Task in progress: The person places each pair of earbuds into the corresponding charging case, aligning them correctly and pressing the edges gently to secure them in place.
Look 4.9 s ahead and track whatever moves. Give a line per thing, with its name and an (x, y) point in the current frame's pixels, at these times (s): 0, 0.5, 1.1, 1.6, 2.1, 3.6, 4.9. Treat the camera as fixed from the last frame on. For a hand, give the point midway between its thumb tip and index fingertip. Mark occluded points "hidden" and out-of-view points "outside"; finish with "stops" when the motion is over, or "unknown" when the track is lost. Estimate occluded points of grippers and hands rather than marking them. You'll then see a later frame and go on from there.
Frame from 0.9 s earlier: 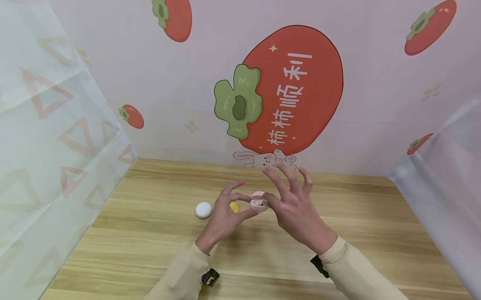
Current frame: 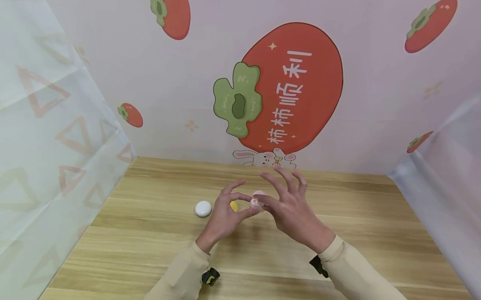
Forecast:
right hand: (261, 204) (266, 205) (262, 207) (266, 207) (260, 208) (279, 199) (269, 195)

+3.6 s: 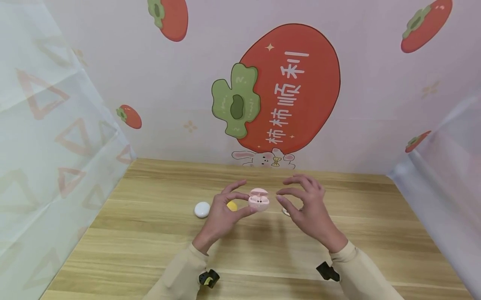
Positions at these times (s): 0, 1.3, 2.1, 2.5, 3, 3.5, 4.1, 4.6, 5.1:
pink charging case: (259, 199) (261, 202) (263, 203) (262, 204) (261, 204) (239, 197) (197, 194) (182, 199) (178, 199)
left hand: (255, 206) (259, 208) (260, 209) (260, 209) (259, 208) (236, 202) (191, 197) (177, 201) (172, 201)
right hand: (278, 199) (268, 195) (266, 199) (265, 201) (265, 202) (277, 203) (290, 212) (292, 217) (292, 218)

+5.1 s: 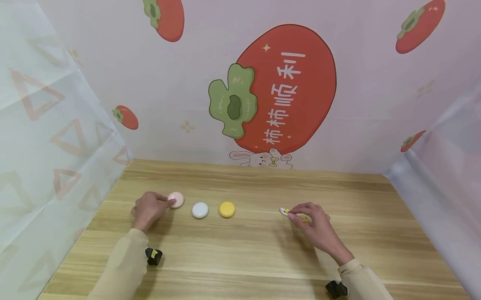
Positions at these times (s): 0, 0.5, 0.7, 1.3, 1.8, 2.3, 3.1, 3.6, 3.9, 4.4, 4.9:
left hand: (169, 202) (166, 202) (166, 201) (166, 201) (167, 199) (171, 193) (195, 204) (196, 219) (199, 218) (203, 215) (205, 214)

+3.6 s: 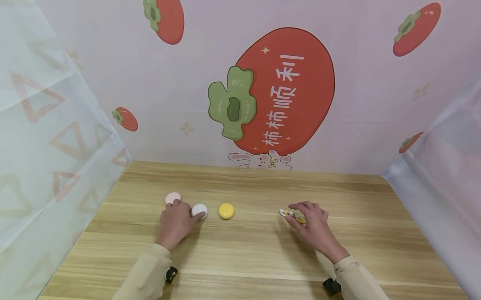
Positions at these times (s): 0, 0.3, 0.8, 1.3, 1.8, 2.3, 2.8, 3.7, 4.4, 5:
white charging case: (199, 212) (201, 212) (205, 212) (206, 212) (209, 205) (218, 200) (228, 198) (233, 198) (239, 200) (248, 208)
left hand: (196, 220) (198, 220) (202, 217) (205, 215) (208, 210) (217, 204) (228, 200) (232, 200) (239, 206) (248, 213)
right hand: (288, 214) (287, 214) (286, 215) (285, 215) (284, 216) (283, 216) (279, 215) (272, 215) (268, 212) (257, 209)

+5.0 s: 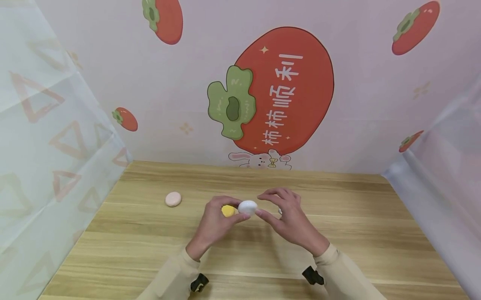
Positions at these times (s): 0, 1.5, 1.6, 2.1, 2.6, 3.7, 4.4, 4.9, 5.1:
white charging case: (247, 208) (253, 208) (253, 208) (254, 205) (249, 198) stops
right hand: (256, 209) (259, 210) (259, 208) (262, 203) (280, 200) (292, 211) (292, 214) (290, 212) (290, 210)

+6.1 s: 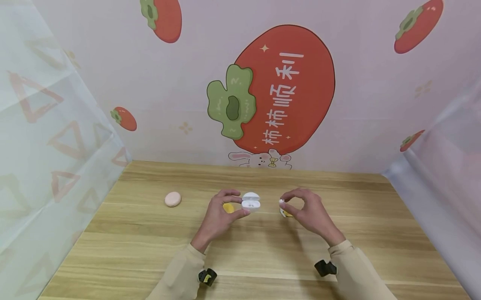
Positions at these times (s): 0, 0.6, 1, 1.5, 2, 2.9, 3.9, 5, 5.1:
white earbud: (282, 202) (281, 200) (278, 202) (274, 202) (271, 200) (266, 201) (262, 206) stops
right hand: (281, 205) (279, 202) (277, 205) (274, 206) (272, 203) (269, 204) (265, 209) stops

